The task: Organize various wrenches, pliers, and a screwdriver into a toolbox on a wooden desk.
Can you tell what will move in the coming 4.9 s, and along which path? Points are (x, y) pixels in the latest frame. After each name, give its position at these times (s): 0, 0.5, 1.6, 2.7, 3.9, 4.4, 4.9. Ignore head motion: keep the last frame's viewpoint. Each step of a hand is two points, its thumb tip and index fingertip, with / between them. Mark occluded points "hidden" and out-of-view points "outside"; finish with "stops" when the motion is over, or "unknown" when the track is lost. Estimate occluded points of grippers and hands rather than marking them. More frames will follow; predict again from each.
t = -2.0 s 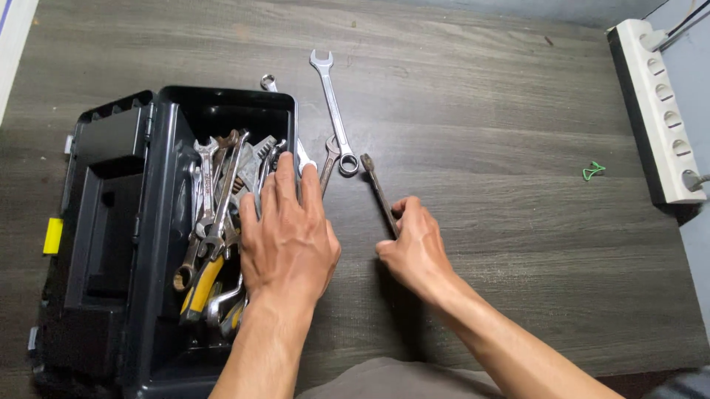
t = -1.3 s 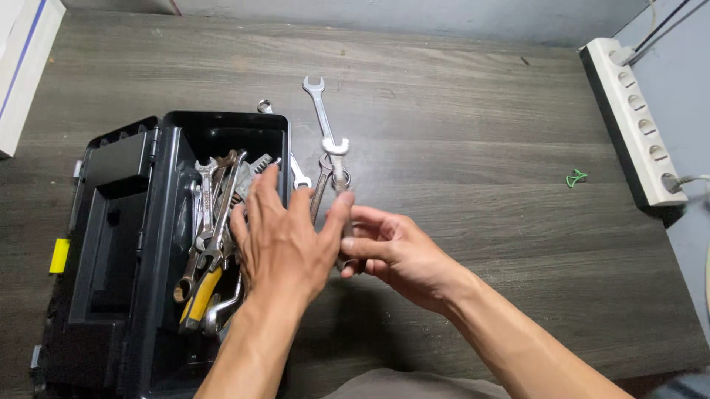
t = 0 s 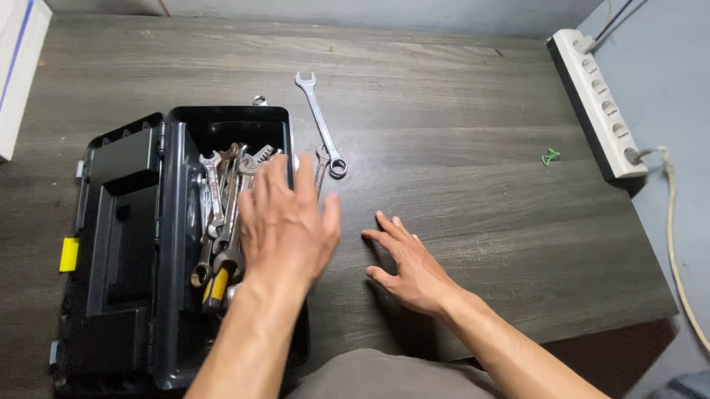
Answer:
large chrome combination wrench: (321, 124) (321, 124) (321, 124) (359, 170) (235, 219) stops
left hand: (325, 196)/(298, 166) (322, 234)/(309, 212) (325, 226)/(305, 177) (332, 195)/(299, 163) (280, 202)/(255, 183) (312, 229)/(287, 165) (312, 227)/(286, 168)
right hand: (369, 274)/(364, 232) (367, 260)/(368, 233) (355, 198)/(352, 150) (358, 204)/(353, 204) (366, 266)/(362, 223) (369, 274)/(362, 231) (376, 278)/(363, 233)

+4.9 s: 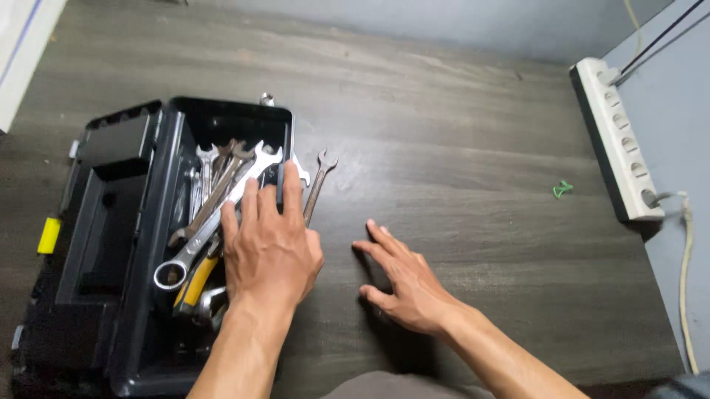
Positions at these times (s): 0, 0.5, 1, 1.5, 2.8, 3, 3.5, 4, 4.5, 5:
rusty brown open-end wrench: hidden hidden hidden hidden hidden hidden hidden (354, 231) (326, 199) (209, 209)
rusty combination wrench: (311, 204) (311, 204) (311, 204) (311, 204) (311, 204) (311, 204) (311, 204) (311, 204) (311, 204) (342, 219)
left hand: (305, 229)/(285, 162) (304, 226)/(288, 160) (304, 227)/(288, 158) (305, 225)/(287, 160) (305, 228)/(290, 156) (304, 229)/(290, 159) (309, 225)/(290, 161) (313, 222)/(286, 159) (334, 163)/(328, 190) (223, 198)/(210, 196)
right hand: (365, 291)/(358, 241) (365, 287)/(358, 239) (365, 289)/(355, 239) (366, 286)/(358, 239) (367, 280)/(357, 237) (362, 277)/(356, 228) (320, 279)/(308, 232) (361, 243)/(369, 243) (338, 196)/(318, 192) (351, 254)/(369, 243)

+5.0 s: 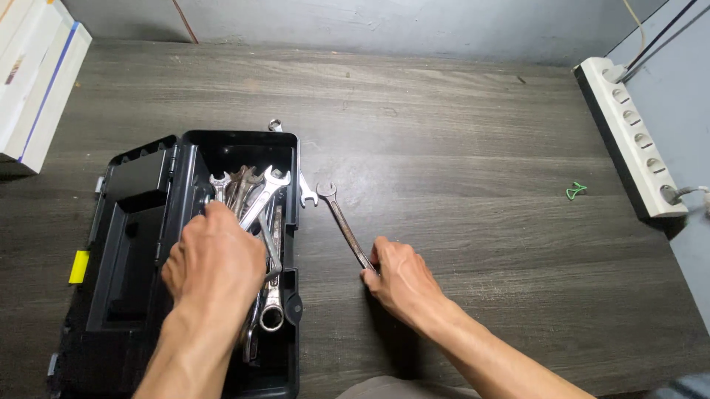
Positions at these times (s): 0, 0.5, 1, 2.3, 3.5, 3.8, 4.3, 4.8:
rusty brown open-end wrench: (222, 244) (249, 230) stops
rusty combination wrench: (352, 241) (361, 224) (246, 200) (259, 249) stops
small chrome combination wrench: (301, 177) (301, 177) (301, 177) (301, 177) (335, 252) (367, 232) (241, 220) (235, 225)
left hand: (233, 233)/(222, 231) (325, 191)/(319, 228) (262, 208)/(272, 215) (356, 229)/(321, 195) (368, 286)/(343, 280) (375, 251)/(364, 269) (245, 255)/(254, 271) (230, 261)/(243, 272)
right hand: (362, 275)/(379, 262) (362, 242)/(363, 248) (334, 276)/(333, 266) (369, 291)/(366, 239) (375, 280)/(370, 231) (377, 275)/(371, 226) (382, 282)/(378, 231) (397, 295)/(389, 238)

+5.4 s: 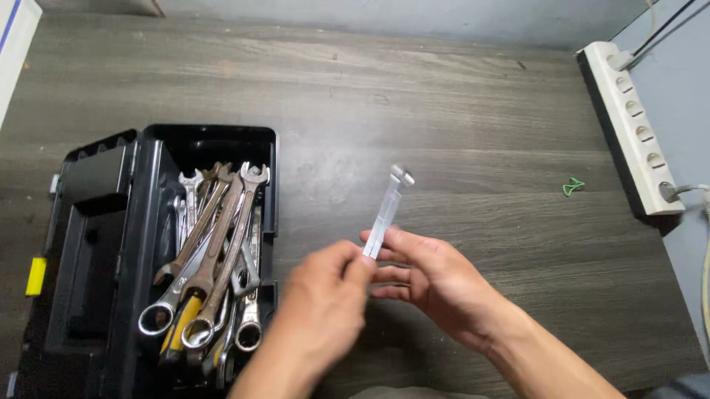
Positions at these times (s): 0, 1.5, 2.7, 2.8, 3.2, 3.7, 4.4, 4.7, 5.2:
rusty brown open-end wrench: (219, 234) (219, 234) (219, 234) (219, 234) (225, 232) (211, 214) (188, 262) (177, 283) (177, 283)
rusty combination wrench: (232, 254) (384, 246) (408, 235) stops
small chrome combination wrench: (377, 235) (438, 233) stops
silver wide-jaw adjustable wrench: (244, 255) (244, 255) (239, 233) (238, 235) (236, 239) (223, 209) (196, 123) (350, 225) (355, 245)
left hand: (367, 256)/(371, 266) (383, 255)/(373, 273) (258, 254)/(228, 276) (254, 256)/(234, 286) (253, 255)/(222, 262) (251, 253)/(228, 271) (145, 166)/(177, 185) (330, 243)/(345, 258) (363, 293)/(337, 286)
right hand: (398, 230)/(365, 244) (396, 230)/(367, 242) (414, 246)/(421, 228) (412, 249)/(422, 233) (413, 258)/(419, 238) (416, 263)/(417, 240) (414, 261)/(416, 241) (411, 268)/(416, 244) (409, 269)/(416, 249)

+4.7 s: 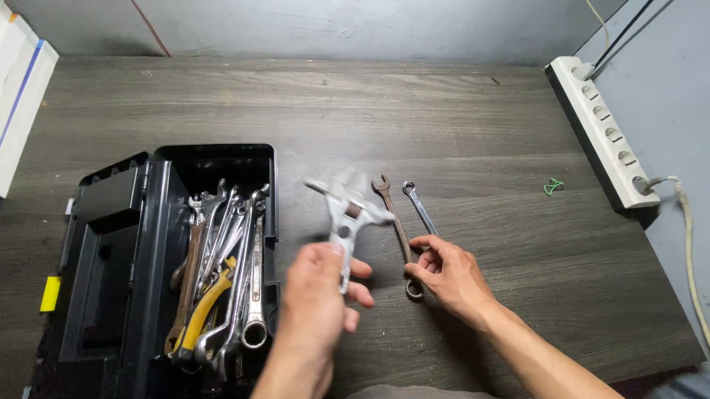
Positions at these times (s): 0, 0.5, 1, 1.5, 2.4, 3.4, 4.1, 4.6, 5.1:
large chrome combination wrench: hidden hidden hidden hidden (226, 235) (332, 270) (312, 277) stops
silver wide-jaw adjustable wrench: (347, 225) (354, 248) (358, 253) stops
long offset double ring wrench: (241, 268) (241, 268) (241, 268) (241, 268) (241, 268) (241, 268) (241, 268) (241, 268) (239, 252)
left hand: (330, 241)/(345, 255) (364, 292)/(339, 288) (294, 226)/(280, 234) (249, 266)/(233, 278) (237, 257)/(225, 270) (347, 288)/(318, 269) (356, 281)/(300, 258) (246, 260)/(200, 254) (236, 260)/(222, 268)

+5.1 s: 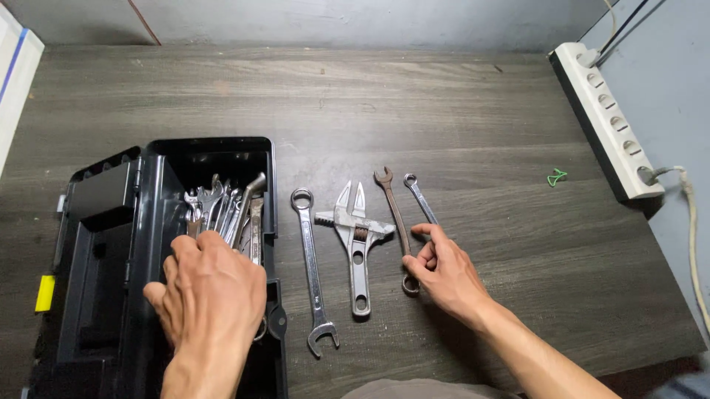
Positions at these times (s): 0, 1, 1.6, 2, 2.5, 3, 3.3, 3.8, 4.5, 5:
long offset double ring wrench: (235, 246) (329, 249) (327, 260) (339, 263) (340, 267) stops
left hand: (233, 255)/(218, 262) (339, 257)/(337, 254) (348, 284)/(309, 265) (354, 282)/(340, 286) (361, 309)/(341, 307) (273, 216)/(258, 218) (279, 252)/(250, 240) (273, 247)/(256, 243) (253, 290)/(232, 295) (244, 302)/(234, 293)
right hand: (406, 261)/(416, 233) (404, 262)/(414, 233) (403, 261)/(414, 233) (404, 262)/(414, 233) (403, 263)/(411, 236) (402, 265)/(409, 238) (400, 260)/(408, 235) (353, 294)/(354, 253) (366, 301)/(355, 264) (372, 291)/(365, 259)

